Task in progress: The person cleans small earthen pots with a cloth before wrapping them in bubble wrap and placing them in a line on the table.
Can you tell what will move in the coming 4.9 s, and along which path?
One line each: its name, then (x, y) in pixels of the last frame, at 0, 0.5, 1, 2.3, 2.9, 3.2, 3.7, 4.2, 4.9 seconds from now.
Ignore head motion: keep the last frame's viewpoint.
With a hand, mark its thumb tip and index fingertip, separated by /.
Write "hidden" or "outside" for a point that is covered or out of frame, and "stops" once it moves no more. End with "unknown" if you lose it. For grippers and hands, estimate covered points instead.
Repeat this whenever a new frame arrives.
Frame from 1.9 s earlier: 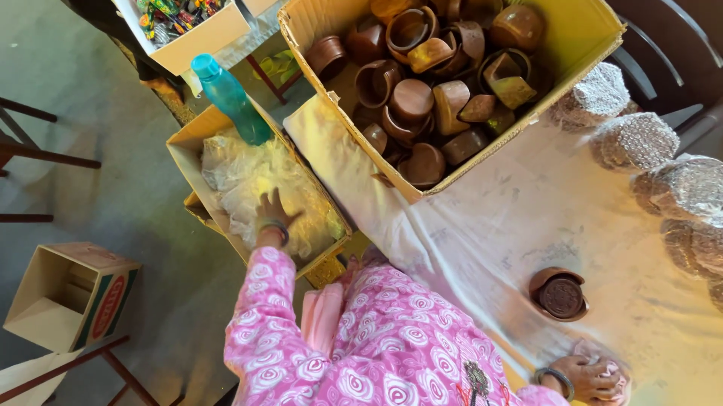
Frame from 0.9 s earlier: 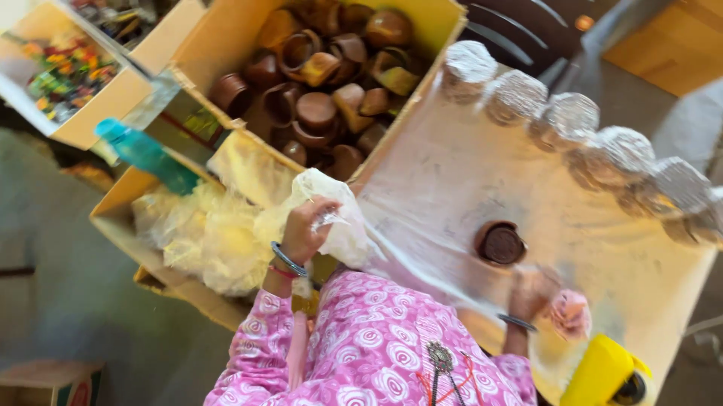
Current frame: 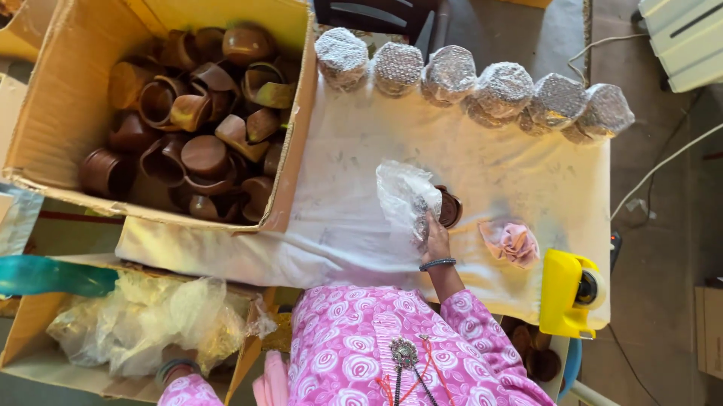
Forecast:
clear bubble wrap sheet: (407, 200) (420, 213) (436, 227) (444, 223) (441, 221) (445, 217) (396, 197) (406, 209) (429, 196)
left hand: (176, 343)/(161, 337) (257, 293)/(229, 268) (229, 319)/(222, 302) (395, 177)/(394, 182) (409, 260)/(415, 252) (399, 250)/(401, 240) (402, 224)/(400, 208) (399, 210)/(427, 200) (396, 212)/(402, 205)
right hand: (428, 212)/(421, 211) (448, 227)/(439, 221) (465, 242)/(456, 234) (490, 254)/(481, 261) (491, 239)/(469, 238) (496, 240)/(477, 238) (387, 271)/(393, 247) (430, 233)/(407, 224) (478, 229)/(480, 226)

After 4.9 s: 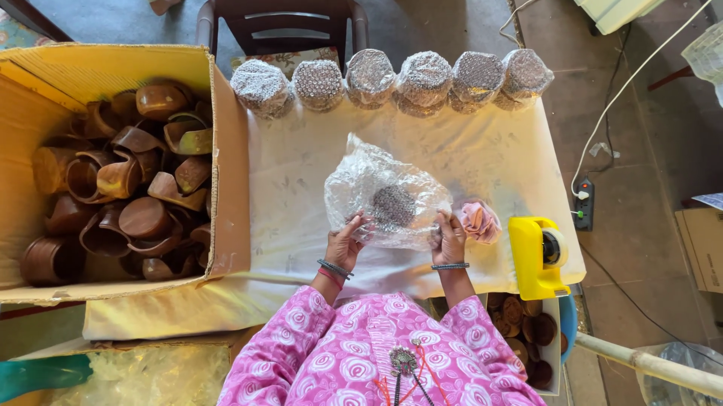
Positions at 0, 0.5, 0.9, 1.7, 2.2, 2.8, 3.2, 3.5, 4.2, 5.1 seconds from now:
clear bubble wrap sheet: (384, 196) (387, 205) (363, 246) (394, 201) (393, 206) (381, 201) (381, 203) (380, 209) (394, 203) (401, 206)
left hand: (356, 219)/(361, 211) (354, 225)/(360, 226) (352, 230)/(359, 234) (392, 206)/(400, 182) (363, 188)/(354, 171) (364, 219)/(368, 215) (384, 225)/(380, 221) (349, 235)/(345, 236) (398, 237)/(401, 186) (382, 236)/(394, 182)
right hand: (439, 215)/(440, 212) (442, 226)/(448, 218) (398, 273)/(394, 268) (419, 225)/(419, 213) (419, 198)/(422, 191) (418, 197)/(419, 188) (418, 198)/(420, 190) (417, 200)/(419, 192) (419, 206)/(430, 192) (407, 243)/(428, 191)

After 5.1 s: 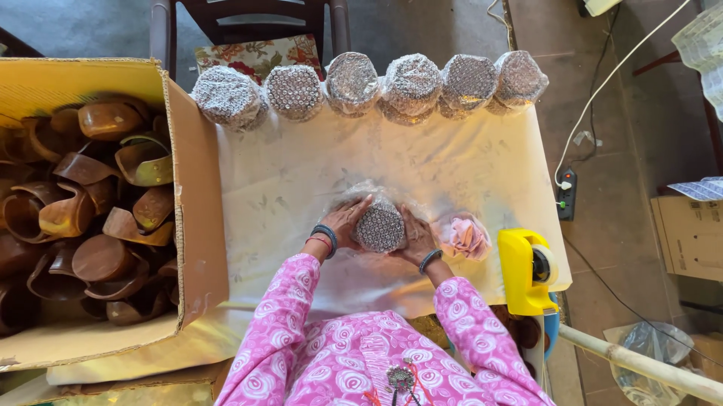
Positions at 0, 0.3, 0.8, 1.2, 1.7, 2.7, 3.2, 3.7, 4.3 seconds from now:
small brown earthen pot: (381, 227) (379, 227) (369, 230) (366, 223) stops
clear bubble wrap sheet: (378, 220) (378, 219) (369, 218) (359, 220) (350, 222) (354, 220) (358, 216) (364, 213) (366, 208)
left hand: (359, 252)/(370, 195) (359, 250)/(368, 202) (354, 212)/(342, 231) (301, 224)/(313, 232) (319, 245)/(304, 242) (323, 251)/(321, 252) (320, 245)/(318, 246) (358, 228)/(359, 217) (359, 215)/(360, 206)
right hand: (385, 257)/(406, 202) (384, 255)/(398, 205) (391, 217)/(383, 228) (407, 256)/(410, 245) (395, 254)/(396, 241) (385, 255)/(381, 251) (385, 239)/(383, 234) (374, 220)/(380, 212) (370, 228)/(372, 215)

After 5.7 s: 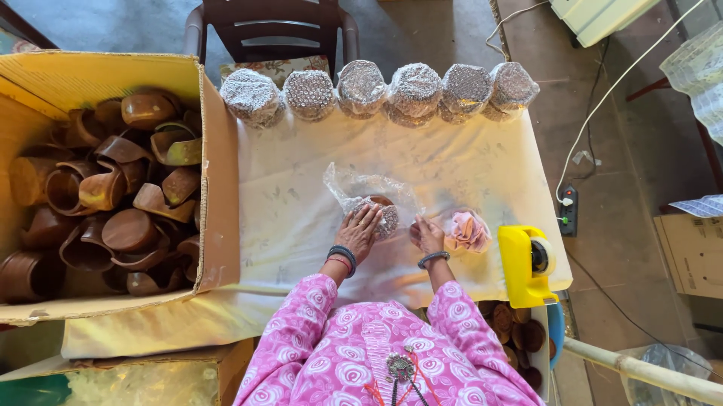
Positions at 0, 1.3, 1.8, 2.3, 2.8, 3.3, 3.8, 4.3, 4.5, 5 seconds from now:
left hand: (375, 233)/(380, 209) (380, 230)/(382, 205) (382, 229)/(382, 207) (375, 223)/(378, 213) (350, 207)/(349, 202) (371, 204)/(368, 204) (384, 229)/(379, 211) (381, 234)/(380, 213) (383, 232)/(374, 207) (375, 220)/(352, 200)
right hand: (419, 215)/(417, 218) (398, 190)/(407, 179) (384, 212)/(383, 203) (376, 227)/(381, 211) (375, 226)/(381, 214) (376, 226)/(382, 213) (386, 226)/(384, 213) (380, 202)/(385, 193) (383, 213)/(380, 205) (378, 221)/(380, 202)

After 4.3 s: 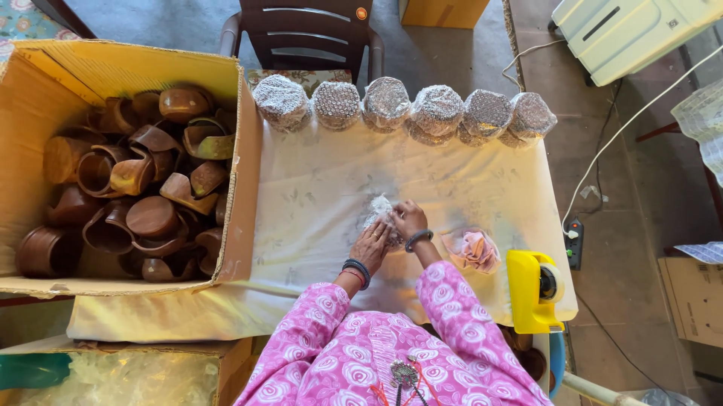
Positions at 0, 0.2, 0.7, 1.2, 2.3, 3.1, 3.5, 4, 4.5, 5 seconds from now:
left hand: (387, 245)/(389, 225) (390, 244)/(383, 219) (383, 231)/(362, 210) (375, 221)/(373, 198) (386, 241)/(386, 227) (373, 221)/(375, 208) (389, 223)/(392, 212) (377, 226)/(385, 207) (384, 239)/(386, 206) (385, 237)/(390, 212)
right hand: (389, 215)/(394, 206) (391, 225)/(389, 217) (386, 233)/(390, 214) (387, 234)/(390, 215) (392, 232)/(393, 219) (395, 224)/(398, 217) (397, 228)/(398, 215) stops

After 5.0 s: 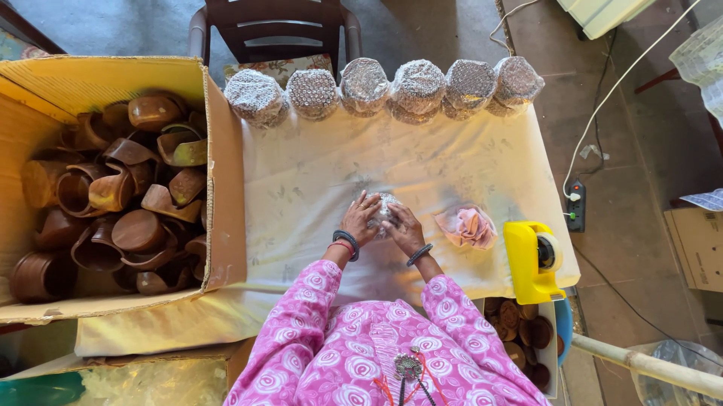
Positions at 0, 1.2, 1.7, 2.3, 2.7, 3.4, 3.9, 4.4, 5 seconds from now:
right hand: (385, 222)/(388, 205) (402, 226)/(405, 209) (384, 228)/(382, 214) (382, 220)/(386, 204) (382, 220)/(384, 204) (384, 219)/(385, 206) (429, 279)/(430, 273) (567, 285)/(571, 284) (562, 277)/(564, 278)

